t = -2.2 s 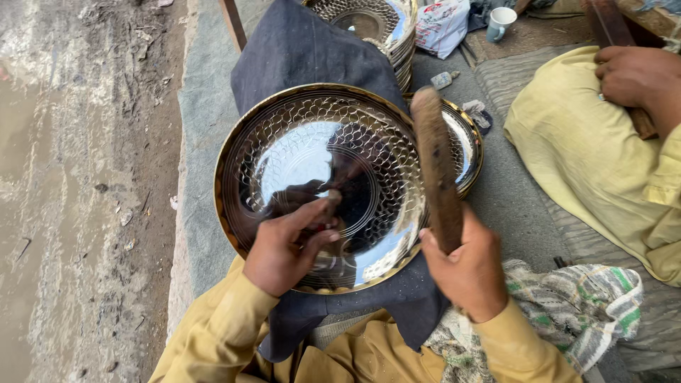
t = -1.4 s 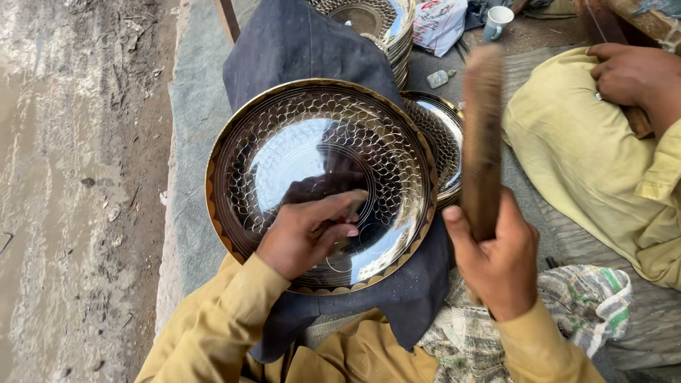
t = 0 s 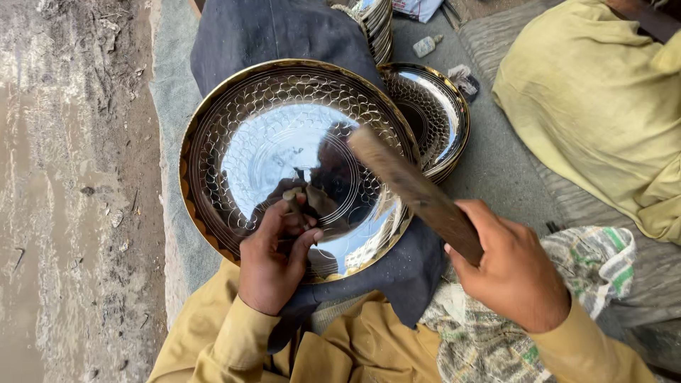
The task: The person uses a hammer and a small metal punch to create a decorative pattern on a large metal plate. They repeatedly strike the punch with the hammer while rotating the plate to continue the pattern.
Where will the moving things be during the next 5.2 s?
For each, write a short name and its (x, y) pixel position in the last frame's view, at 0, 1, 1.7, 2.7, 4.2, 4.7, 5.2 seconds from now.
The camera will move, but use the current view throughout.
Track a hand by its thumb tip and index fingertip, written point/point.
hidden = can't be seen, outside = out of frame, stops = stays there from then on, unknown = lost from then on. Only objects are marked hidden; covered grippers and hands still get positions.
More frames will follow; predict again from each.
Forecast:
wooden stick mallet: (420, 199) (406, 220) (443, 234) (461, 238) (393, 179) (414, 235) (483, 261)
small metal punch: (295, 207) (340, 214) (319, 207) (363, 225) (309, 213) (347, 218) (382, 239)
left hand: (317, 232)/(300, 200) (330, 246)/(339, 204) (310, 232)/(321, 197) (340, 241)/(365, 216) (327, 234)/(316, 207) (340, 234)/(355, 204) (350, 250)/(381, 231)
right hand: (450, 247)/(451, 210) (445, 264)/(438, 226) (424, 280)/(444, 268) (455, 266)/(472, 241) (464, 214)/(453, 183) (441, 277)/(446, 250) (452, 297)/(483, 280)

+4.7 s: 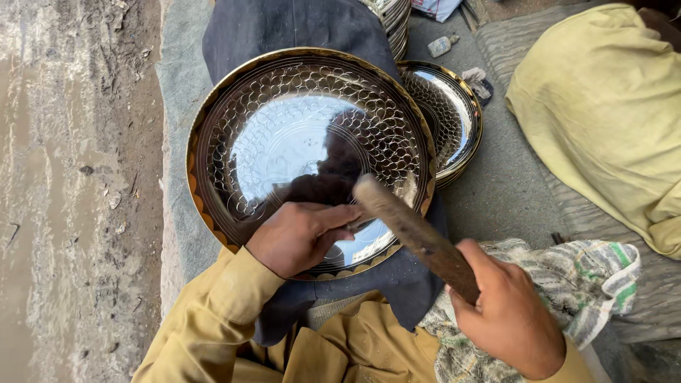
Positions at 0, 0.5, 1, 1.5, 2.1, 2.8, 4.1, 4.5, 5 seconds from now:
wooden stick mallet: (421, 243) (489, 273) (433, 250) (349, 190) (337, 170) (414, 223) (461, 243) (363, 182) (360, 183)
small metal punch: (355, 220) (390, 245) (369, 226) (286, 217) (277, 220) (336, 220) (364, 227) (297, 213) (281, 226)
left hand: (347, 236)/(365, 207) (356, 253)/(389, 237) (341, 243)/(367, 218) (317, 233)/(302, 226) (317, 224)/(297, 224) (342, 235)/(336, 219) (334, 241)/(362, 219) (319, 236)/(307, 220) (314, 236)/(290, 238)
right hand: (446, 288)/(454, 260) (455, 308)/(488, 293) (454, 298)/(461, 261) (416, 203)/(395, 175) (394, 179)/(384, 154) (479, 261)/(473, 223) (449, 278)/(466, 266) (437, 217)/(417, 181) (392, 183)/(371, 155)

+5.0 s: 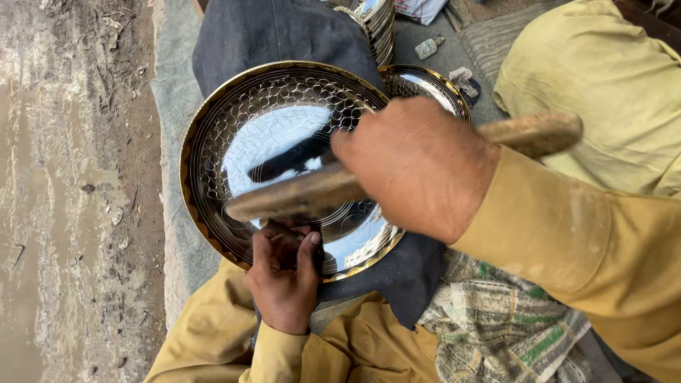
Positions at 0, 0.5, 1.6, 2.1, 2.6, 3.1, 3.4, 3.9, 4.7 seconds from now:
wooden stick mallet: (351, 180) (346, 164) (458, 280) (454, 253) (425, 258) (332, 177) (325, 182) (374, 165) (406, 202)
small metal punch: (279, 228) (281, 224) (378, 255) (370, 237) (366, 230) (287, 213) (278, 228) (305, 204) (324, 213)
large patterned metal plate with gold rim: (298, 171) (295, 165) (304, 173) (309, 173) (315, 167) (305, 165) (306, 163) (313, 164) (313, 158)
left hand: (312, 236)/(288, 239) (319, 234)/(297, 231) (351, 258)/(393, 247) (351, 253)/(380, 227) (332, 244)/(362, 220) (312, 230)/(296, 215) (308, 230)/(290, 228) (334, 225)/(313, 211) (344, 229)/(334, 210)
right hand: (382, 178)/(360, 152) (383, 163)/(369, 138) (429, 304)/(455, 285) (439, 298)/(462, 280) (437, 303)/(447, 271) (404, 190)/(378, 164) (328, 191)/(321, 166) (437, 208)/(423, 163) (479, 222)/(463, 187)

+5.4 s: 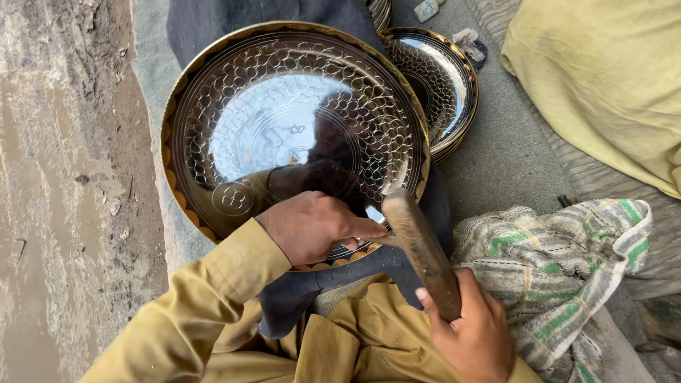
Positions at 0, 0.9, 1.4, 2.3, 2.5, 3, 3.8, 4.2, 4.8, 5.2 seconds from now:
wooden stick mallet: (424, 259) (469, 225) (437, 242) (439, 244) (442, 256) (458, 198) (457, 185) (432, 229) (348, 147) (395, 190)
small metal punch: (386, 240) (344, 198) (355, 215) (368, 229) (376, 237) (301, 198) (353, 203) (359, 217) (273, 213) (306, 212)
large patterned metal plate with gold rim: (296, 146) (295, 157) (298, 160) (303, 166) (303, 163) (297, 167) (290, 164) (293, 160) stops
left hand: (350, 244)/(389, 233) (339, 225)/(351, 183) (336, 239)/(356, 208) (346, 253)/(370, 219) (349, 257)/(381, 230) (300, 224)/(301, 188) (344, 236)/(360, 194) (337, 231)/(361, 205) (313, 219)/(291, 223) (328, 222)/(319, 205)
right hand: (418, 293)/(442, 284) (451, 270)/(476, 255) (446, 284)/(457, 246) (447, 288)/(453, 249) (432, 295)/(449, 272) (438, 250)/(462, 229) (447, 242)/(473, 206) (459, 260)/(466, 225) (398, 145)/(374, 122) (478, 207)/(451, 172)

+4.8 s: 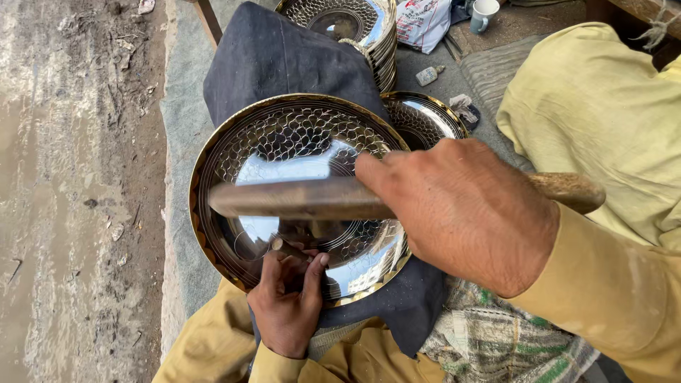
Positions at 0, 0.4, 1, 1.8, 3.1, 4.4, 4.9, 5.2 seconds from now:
wooden stick mallet: (362, 198) (401, 237) (456, 277) (403, 240) (383, 212) (460, 249) (379, 232) (338, 207)
small metal punch: (285, 249) (315, 250) (382, 260) (330, 239) (298, 247) (362, 245) (318, 244) (283, 249)
large patterned metal plate with gold rim: (304, 200) (307, 200) (310, 201) (306, 192) (300, 192) (307, 189) (304, 186) (302, 195)
left hand: (322, 258)/(301, 260) (335, 262)/(328, 244) (349, 273)/(383, 252) (327, 253)/(330, 225) (326, 248)/(307, 247) (332, 258)/(363, 236) (327, 259)/(325, 245) (318, 262)/(303, 257)
right hand: (406, 200)/(386, 178) (478, 259)/(453, 224) (452, 326)/(473, 297) (457, 272)/(452, 243) (430, 211)/(410, 189) (461, 296)/(469, 268) (441, 251)/(432, 232) (394, 225)/(365, 196)

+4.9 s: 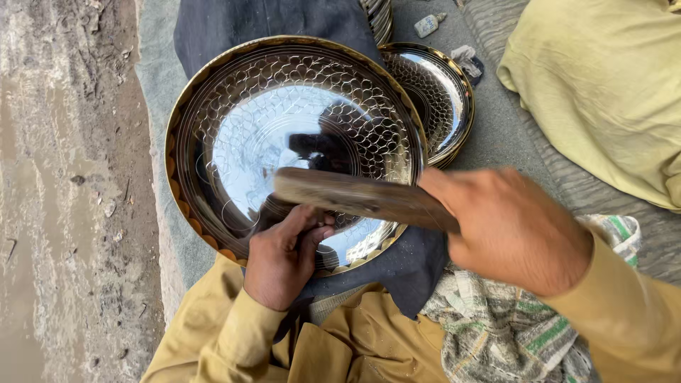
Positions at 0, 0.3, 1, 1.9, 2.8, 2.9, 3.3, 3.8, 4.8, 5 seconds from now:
wooden stick mallet: (378, 200) (332, 174) (407, 151) (434, 251) (365, 155) (411, 171) (414, 196) (441, 266) (486, 226) (469, 226)
small metal punch: (315, 217) (279, 224) hidden (372, 216) (293, 207) (302, 207) (338, 211) (389, 233) (353, 209) (360, 210)
left hand: (325, 232)/(323, 217) (316, 235)/(300, 230) (318, 227)/(293, 229) (355, 241)/(368, 215) (327, 220)/(305, 209) (328, 222)/(315, 210) (346, 224)/(342, 200) (365, 250)/(391, 229) (347, 239)/(361, 197) (346, 246)/(367, 203)
right hand: (444, 215)/(435, 196) (393, 189)/(361, 161) (370, 173)/(372, 154) (452, 291)/(466, 271) (431, 167)/(407, 138) (443, 171)/(411, 146) (491, 217)/(475, 185) (445, 298)/(470, 284) (467, 278)/(495, 257) (467, 273)/(491, 243)

